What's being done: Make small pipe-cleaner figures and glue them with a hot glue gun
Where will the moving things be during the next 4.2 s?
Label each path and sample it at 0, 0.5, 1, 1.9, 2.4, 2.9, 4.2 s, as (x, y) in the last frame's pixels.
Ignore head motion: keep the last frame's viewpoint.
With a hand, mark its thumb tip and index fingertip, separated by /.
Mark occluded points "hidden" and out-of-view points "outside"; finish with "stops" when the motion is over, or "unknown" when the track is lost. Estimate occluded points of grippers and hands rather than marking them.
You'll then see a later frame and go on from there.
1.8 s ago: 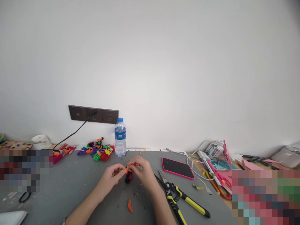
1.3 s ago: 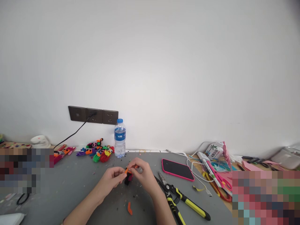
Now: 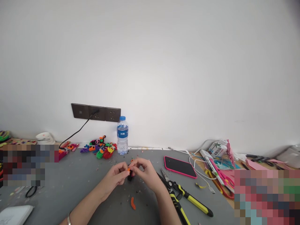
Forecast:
small coiled orange pipe-cleaner piece: (129, 169) (126, 168) (124, 164) (127, 165) stops
left hand: (130, 169)/(124, 176) (129, 167)/(121, 174) (124, 162)/(119, 171) (127, 163)/(126, 170) (126, 163)/(125, 170) (126, 163)/(121, 174) (127, 164)/(124, 171)
right hand: (131, 166)/(129, 169) (129, 165)/(126, 166) (127, 164)/(123, 165) (130, 164)/(127, 166) (129, 165)/(125, 165) (127, 167)/(125, 167) (128, 165)/(128, 167)

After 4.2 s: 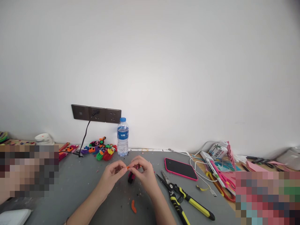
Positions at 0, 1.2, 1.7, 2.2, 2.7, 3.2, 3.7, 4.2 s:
small coiled orange pipe-cleaner piece: (128, 168) (127, 164) (127, 163) (127, 165) (127, 165) (127, 165) (128, 166) (142, 156)
left hand: (128, 165)/(125, 173) (126, 162)/(126, 168) (127, 164)/(126, 169) (125, 165)/(126, 170) (126, 164)/(127, 170) (126, 165)/(126, 170) (127, 165)/(128, 171) (139, 217)/(139, 206)
right hand: (129, 167)/(129, 169) (129, 165)/(128, 166) (130, 164)/(128, 165) (129, 165)/(128, 167) (130, 165)/(127, 167) (130, 165)/(127, 166) (131, 166)/(130, 169) (144, 155)/(143, 158)

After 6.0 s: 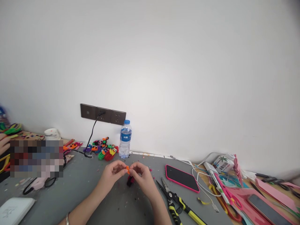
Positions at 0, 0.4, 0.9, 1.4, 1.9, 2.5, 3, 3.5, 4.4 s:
small coiled orange pipe-cleaner piece: (129, 171) (129, 170) (141, 178) (140, 181) stops
right hand: (130, 168)/(129, 173) (128, 169)/(129, 173) (144, 178)/(144, 181) (159, 162)/(159, 160) (154, 160)/(152, 162) (160, 158)/(156, 168) (158, 156)/(154, 165) (162, 155)/(157, 165) (144, 159)/(150, 171)

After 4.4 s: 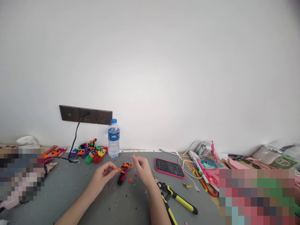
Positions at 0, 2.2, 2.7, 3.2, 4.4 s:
short curved orange pipe-cleaner piece: (118, 169) (117, 169) (114, 163) (110, 157) (108, 154)
pink hot glue gun: (19, 194) (36, 178) (32, 166) (114, 156) (120, 166)
right hand: (133, 156)/(139, 167) (15, 201)/(33, 175) (24, 181)/(36, 171) (104, 161)/(100, 166) (116, 170)/(111, 176)

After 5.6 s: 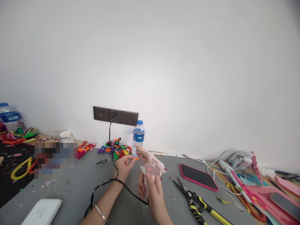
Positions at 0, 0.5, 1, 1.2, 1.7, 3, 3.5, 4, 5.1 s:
small coiled orange pipe-cleaner piece: (156, 180) (156, 180) (156, 180) hidden hidden (151, 171) (154, 175) (154, 178) (153, 179)
short curved orange pipe-cleaner piece: (136, 159) (143, 166) (141, 165) (143, 165) (148, 171) (146, 171) (149, 177) (150, 180) (149, 180)
pink hot glue gun: (152, 165) (72, 168) (76, 178) stops
left hand: (133, 155)/(131, 154) (141, 165)/(139, 168) (140, 164)/(139, 167) (142, 164)/(140, 167) (146, 169)/(143, 171) (143, 170)/(143, 172) (147, 173)/(145, 178) (147, 177)/(145, 180) (147, 177)/(145, 180)
right hand: (146, 172)/(140, 177) (71, 191)/(81, 158) (113, 184)/(108, 177) (157, 178)/(154, 180) (161, 182)/(159, 183) (151, 168)/(149, 170) (152, 169)/(152, 173) (152, 174)/(151, 178) (152, 177)/(151, 180)

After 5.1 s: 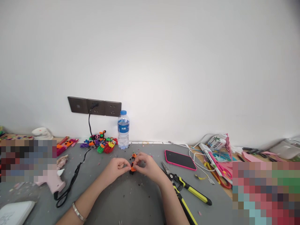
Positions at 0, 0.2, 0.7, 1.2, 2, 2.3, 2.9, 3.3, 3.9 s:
small coiled orange pipe-cleaner piece: (134, 168) (134, 168) (133, 168) (133, 162) (131, 157) (131, 157) (132, 159) stops
short curved orange pipe-cleaner piece: (132, 169) (132, 169) (132, 169) (131, 162) (130, 158) (130, 158) (130, 159) stops
left hand: (131, 166)/(130, 170) (131, 167)/(129, 170) (131, 166)/(129, 170) (128, 161)/(127, 165) (127, 157)/(125, 160) (127, 158)/(126, 160) (127, 160)/(127, 161) (127, 158)/(126, 161) (128, 160)/(127, 163)
right hand: (135, 167)/(134, 169) (135, 166)/(134, 169) (135, 167)/(134, 170) (139, 159)/(136, 157) (135, 158)/(134, 159) (134, 158)/(134, 159) (135, 157)/(135, 161) (135, 158)/(134, 162) (135, 160)/(133, 163)

